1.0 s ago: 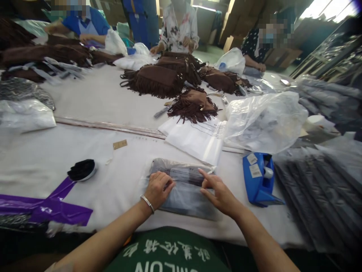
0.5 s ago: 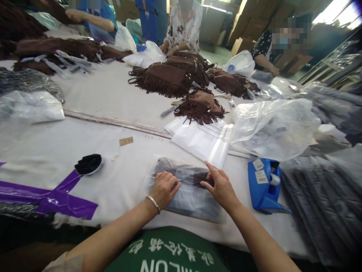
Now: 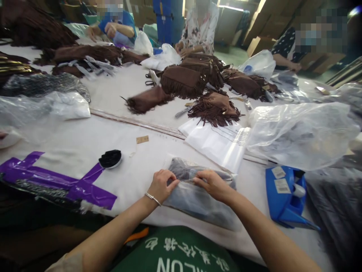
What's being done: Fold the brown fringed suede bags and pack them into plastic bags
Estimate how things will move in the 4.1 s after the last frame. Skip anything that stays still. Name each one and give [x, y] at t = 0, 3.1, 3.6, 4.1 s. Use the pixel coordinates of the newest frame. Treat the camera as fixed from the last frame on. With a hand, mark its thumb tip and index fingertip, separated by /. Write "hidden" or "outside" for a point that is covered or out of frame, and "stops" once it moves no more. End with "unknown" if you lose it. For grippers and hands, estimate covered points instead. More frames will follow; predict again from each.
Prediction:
brown fringed suede bag: [147, 100] [159, 105] [159, 100] [210, 174]
left hand: [177, 181]/[175, 182] [149, 121]/[150, 119] [150, 94]/[153, 99] [194, 192]/[193, 184]

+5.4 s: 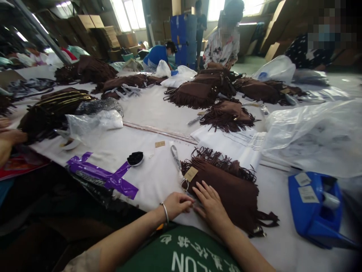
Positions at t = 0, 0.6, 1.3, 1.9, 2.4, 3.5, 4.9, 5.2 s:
brown fringed suede bag: [226, 193] [225, 192] [222, 192] [221, 188] [221, 189] [222, 189] [227, 190] [228, 188]
left hand: [191, 202]/[195, 201] [190, 174]/[189, 174] [176, 173]/[179, 172] [173, 176]/[175, 173] [188, 192]/[186, 196] [185, 203]/[188, 205] [194, 202]/[190, 208] [196, 193]/[197, 200]
right hand: [198, 204]/[194, 189] [198, 198]/[198, 184] [185, 211]/[183, 211] [206, 202]/[204, 198] [206, 206]/[204, 202] [197, 210]/[191, 205] [198, 203]/[202, 184] [198, 211]/[199, 183]

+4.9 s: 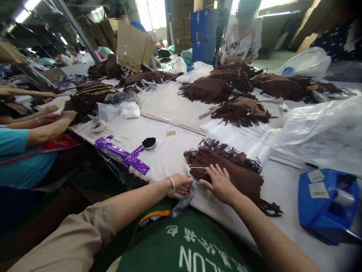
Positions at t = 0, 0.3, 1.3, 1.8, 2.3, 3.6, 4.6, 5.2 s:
brown fringed suede bag: [229, 174] [230, 174] [226, 176] [222, 176] [222, 177] [221, 175] [220, 176] [218, 174]
left hand: [196, 180]/[193, 186] [200, 174]/[200, 182] [187, 160]/[193, 165] unknown
right hand: [200, 182]/[206, 168] [200, 189]/[204, 168] [220, 182]/[206, 170] [215, 189]/[201, 175] [210, 190]/[197, 176] [283, 216]/[250, 197] [269, 191]/[259, 180] [240, 153]/[230, 157]

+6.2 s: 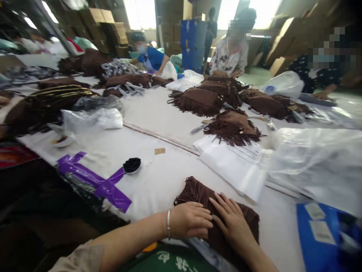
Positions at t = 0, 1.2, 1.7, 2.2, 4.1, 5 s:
brown fringed suede bag: [218, 219] [273, 203] stops
translucent plastic bag: hidden [234, 161] [232, 160] [239, 159] [252, 167] [254, 169]
left hand: [206, 230]/[213, 222] [219, 166]/[220, 168] [219, 168]/[219, 168] [232, 165]/[231, 166] [252, 151]/[248, 150] [213, 165]/[216, 166]

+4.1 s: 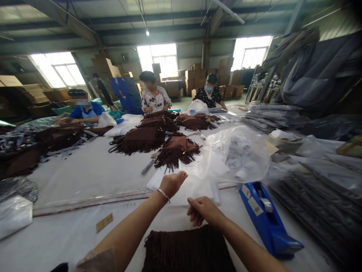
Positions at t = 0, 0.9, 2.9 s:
brown fringed suede bag: [187, 252] [187, 252] outside
translucent plastic bag: [192, 189] [197, 189] outside
left hand: [185, 175]/[185, 175] [164, 207]/[168, 206] outside

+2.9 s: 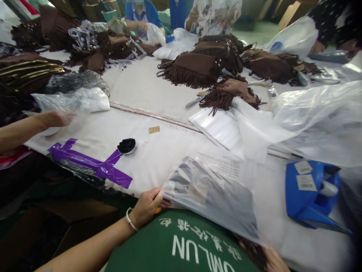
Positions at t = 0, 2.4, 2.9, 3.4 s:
brown fringed suede bag: [210, 198] [208, 160] stops
translucent plastic bag: [210, 196] [207, 173] [210, 176] [206, 176]
left hand: [165, 193]/[168, 198] [224, 206]/[230, 204] [177, 179]/[185, 166] [163, 187]/[181, 181]

